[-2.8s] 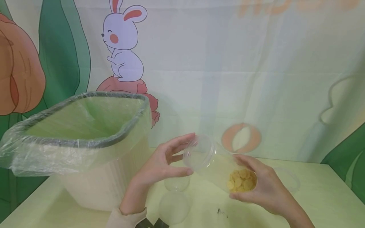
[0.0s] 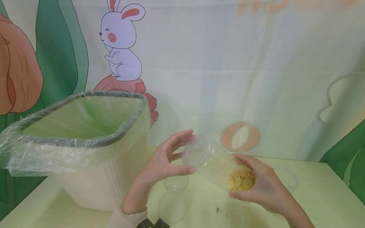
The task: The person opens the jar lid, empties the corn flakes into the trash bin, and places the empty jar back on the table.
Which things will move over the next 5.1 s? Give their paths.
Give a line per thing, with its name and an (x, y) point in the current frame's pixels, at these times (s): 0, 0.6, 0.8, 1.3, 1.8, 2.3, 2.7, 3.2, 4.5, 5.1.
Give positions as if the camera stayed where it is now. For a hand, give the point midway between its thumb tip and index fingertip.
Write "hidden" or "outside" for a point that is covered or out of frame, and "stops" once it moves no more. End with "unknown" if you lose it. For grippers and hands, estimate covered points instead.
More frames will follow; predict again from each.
tall clear jar of corn flakes: (221, 167) (222, 165) (222, 165) (228, 162) (238, 156) (243, 152) (245, 151) (244, 151) (241, 152) (241, 152)
clear round plastic lid: (196, 151) (195, 149) (194, 148) (192, 146) (192, 146) (195, 149) (201, 156) (207, 162) (214, 173) (213, 181)
left hand: (193, 147) (192, 145) (191, 143) (189, 142) (190, 142) (192, 145) (199, 152) (205, 158) (211, 169) (210, 174)

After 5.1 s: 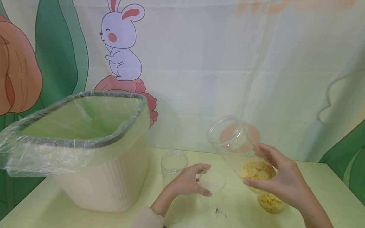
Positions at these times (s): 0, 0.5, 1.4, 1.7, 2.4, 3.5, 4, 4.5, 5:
clear round plastic lid: (212, 181) (211, 185) (209, 191) (209, 193) (206, 196) stops
left hand: (209, 174) (208, 177) (207, 183) (206, 185) (204, 187) (203, 190) (206, 186) (208, 177) (207, 169)

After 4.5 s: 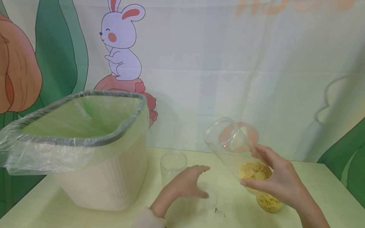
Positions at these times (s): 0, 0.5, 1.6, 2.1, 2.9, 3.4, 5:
left hand: (207, 176) (207, 169) (195, 151) (186, 144) (161, 133) (139, 129) (21, 129)

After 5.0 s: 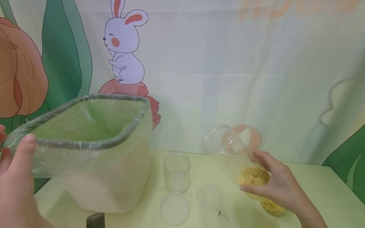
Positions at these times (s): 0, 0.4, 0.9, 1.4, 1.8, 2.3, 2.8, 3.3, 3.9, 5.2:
tall clear jar of corn flakes: (236, 160) (235, 160) (234, 161) (235, 160) (224, 157) (203, 141) (178, 128) (161, 117) (143, 106) (128, 96)
left hand: (29, 133) (34, 132) (44, 133) (46, 133) (45, 133) (47, 132) (47, 132) (46, 131) (47, 131) (49, 127)
right hand: (239, 163) (238, 163) (236, 164) (237, 165) (228, 161) (211, 147) (189, 134) (173, 123) (161, 111) (151, 102)

